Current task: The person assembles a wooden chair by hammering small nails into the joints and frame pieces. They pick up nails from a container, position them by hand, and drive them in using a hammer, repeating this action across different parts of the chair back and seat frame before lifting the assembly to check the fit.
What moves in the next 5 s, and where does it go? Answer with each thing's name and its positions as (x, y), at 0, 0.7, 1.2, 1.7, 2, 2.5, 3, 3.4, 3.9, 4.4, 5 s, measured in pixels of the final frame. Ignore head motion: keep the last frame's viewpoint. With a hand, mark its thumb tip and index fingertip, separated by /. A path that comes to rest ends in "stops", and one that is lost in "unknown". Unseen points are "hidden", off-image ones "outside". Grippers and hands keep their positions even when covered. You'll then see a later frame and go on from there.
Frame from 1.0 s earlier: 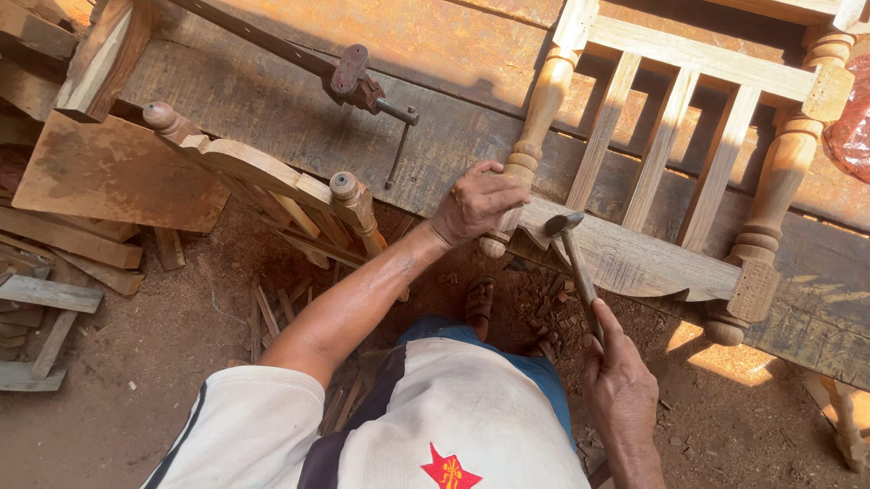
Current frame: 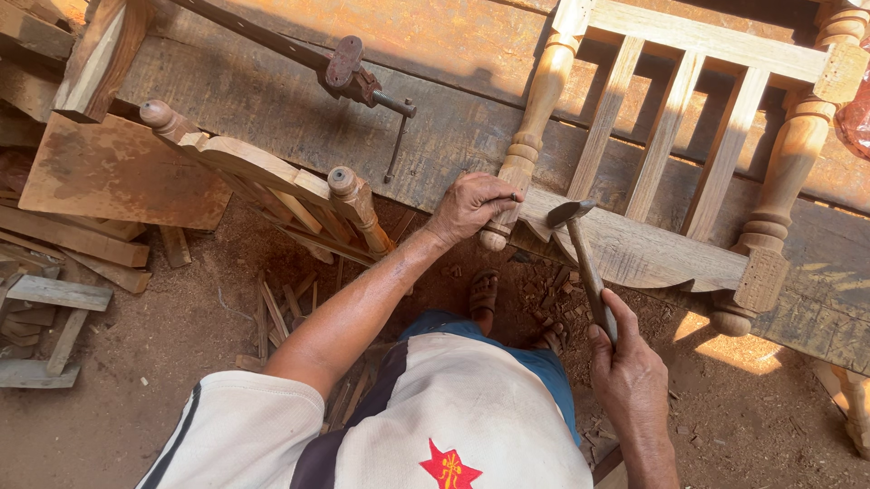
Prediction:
hammer with wooden handle: (587, 265) (581, 238) (592, 247) (598, 262) (604, 267) (595, 247) (571, 250) (722, 311) outside outside outside
wooden chair frame with slatted back: (666, 129) (666, 129) (666, 129) (666, 129) (666, 129) (666, 129) (666, 129) (666, 129) (666, 129) (689, 172) (672, 183)
left hand: (515, 207)/(518, 200) (516, 208)/(520, 200) (516, 213)/(521, 204) (516, 205)/(522, 198) (516, 204)/(521, 196) (517, 210)/(521, 201) (517, 213)/(522, 202) (539, 199)/(542, 188) (540, 294)/(552, 289) (589, 289)/(579, 301) (595, 277)/(570, 285)
right hand: (592, 331)/(610, 293) (584, 318)/(596, 277) (585, 321)/(602, 283) (588, 336)/(606, 296) (591, 337)/(609, 301) (583, 328)/(602, 288) (579, 332)/(585, 290) (674, 367)/(713, 349) (805, 399)/(835, 392) (831, 361)/(849, 352) (717, 335)/(733, 309)

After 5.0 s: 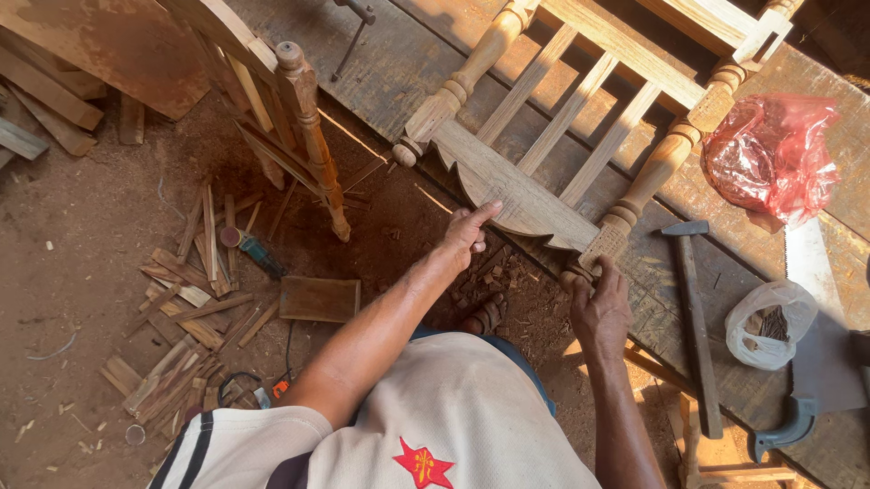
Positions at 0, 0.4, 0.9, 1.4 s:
wooden chair frame with slatted back: (571, 111) (542, 152) (529, 155) (530, 170)
left hand: (497, 205)/(477, 214) (464, 242)/(458, 252) (450, 249)/(445, 246) (473, 317)/(470, 311)
right hand: (581, 279)/(602, 261) (558, 321)/(571, 304) (606, 185)/(613, 170) (577, 110)/(584, 110)

